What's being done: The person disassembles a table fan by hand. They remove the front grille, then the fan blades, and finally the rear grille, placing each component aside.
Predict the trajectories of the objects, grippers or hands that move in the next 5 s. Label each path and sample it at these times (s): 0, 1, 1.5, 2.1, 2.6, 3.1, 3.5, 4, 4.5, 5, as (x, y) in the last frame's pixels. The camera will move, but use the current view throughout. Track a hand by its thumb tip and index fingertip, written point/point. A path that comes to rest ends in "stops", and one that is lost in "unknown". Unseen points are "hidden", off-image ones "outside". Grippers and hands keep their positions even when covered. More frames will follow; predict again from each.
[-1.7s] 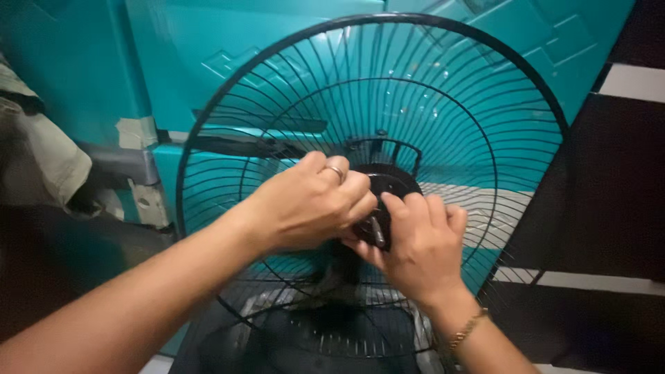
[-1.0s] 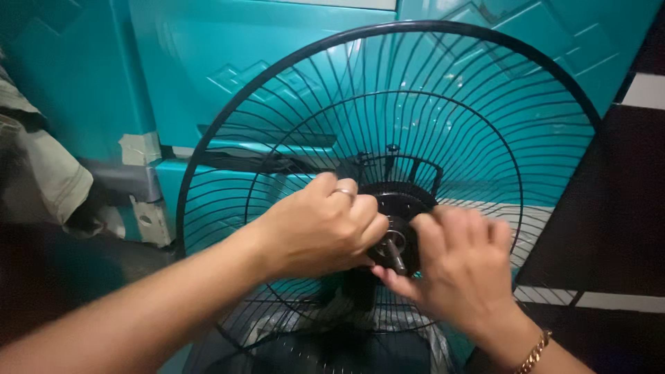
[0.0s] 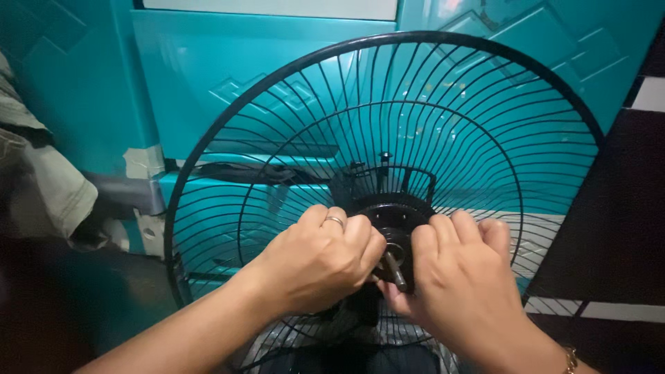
black table fan with wire rear grille: (386, 236) (380, 241) (380, 238) (383, 236) (386, 244) (385, 240) (394, 257) (389, 249) (390, 250) (388, 258)
left hand: (362, 256)/(350, 249) (360, 278)/(348, 251) (354, 278)/(349, 254) (373, 290)/(352, 250) (357, 274)/(341, 255) (354, 260)/(338, 254) (374, 296)/(390, 238) (400, 302)/(382, 230) (412, 285)/(385, 232) (358, 306)/(366, 245)
right hand: (390, 285)/(418, 246) (375, 292)/(407, 241) (373, 286)/(400, 235) (379, 292)/(407, 230) (373, 290)/(410, 233) (392, 278)/(408, 253) (395, 304)/(434, 241) (389, 292)/(422, 251) (405, 285)/(429, 251) (410, 300)/(420, 240)

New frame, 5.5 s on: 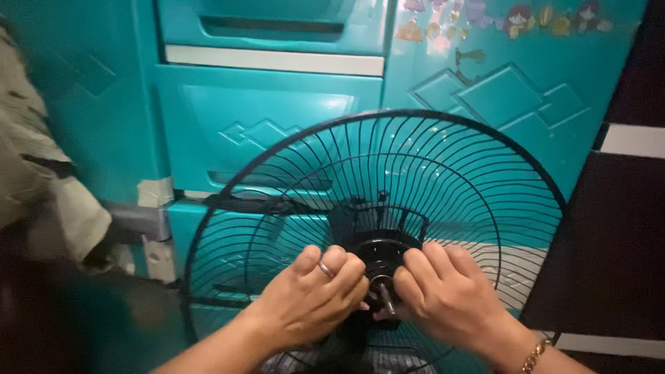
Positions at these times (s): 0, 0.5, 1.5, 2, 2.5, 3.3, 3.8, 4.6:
black table fan with wire rear grille: (381, 273) (369, 272) (377, 281) (373, 277) (380, 298) (303, 313) (303, 322) (293, 295)
left hand: (359, 304)/(350, 277) (348, 300)/(342, 249) (293, 317)/(278, 273) outside/(242, 315) (303, 249)/(312, 96) (320, 241)/(361, 126) (298, 277)/(348, 150) (232, 238)/(299, 99)
right hand: (389, 299)/(408, 277) (354, 325)/(398, 262) (459, 317)/(484, 287) (471, 239)/(508, 215) (370, 316)/(423, 316) (366, 296)/(383, 289) (376, 270)/(392, 326) (366, 283)/(390, 294)

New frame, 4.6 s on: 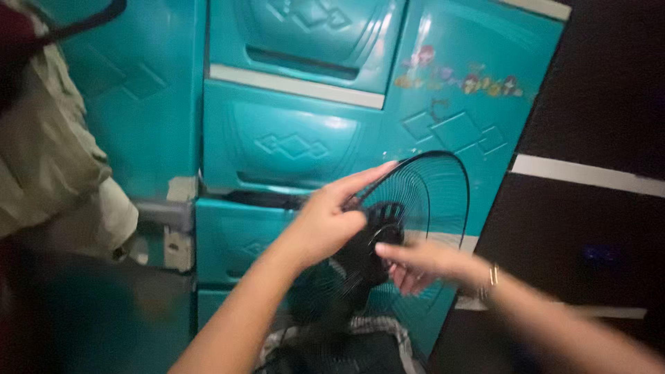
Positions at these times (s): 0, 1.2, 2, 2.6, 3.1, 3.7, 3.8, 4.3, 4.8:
black table fan with wire rear grille: (378, 247) (362, 253) (359, 255) (359, 254) (356, 263) (359, 257) (357, 258) (366, 250) (374, 241)
left hand: (363, 216)/(400, 157) (368, 275)/(369, 247) (361, 265)/(360, 253) (366, 266)/(363, 257) (368, 275)/(362, 261) (368, 263)/(366, 253) (366, 263)/(363, 254) (378, 260)/(376, 249) (252, 367)/(248, 342)
right hand: (384, 256)/(394, 266) (372, 277)/(400, 252) (369, 275)/(395, 249) (373, 276)/(396, 250) (371, 280)/(394, 253) (374, 274)/(398, 254) (375, 276)/(397, 254) (373, 277)/(398, 256) (369, 310)/(391, 261)

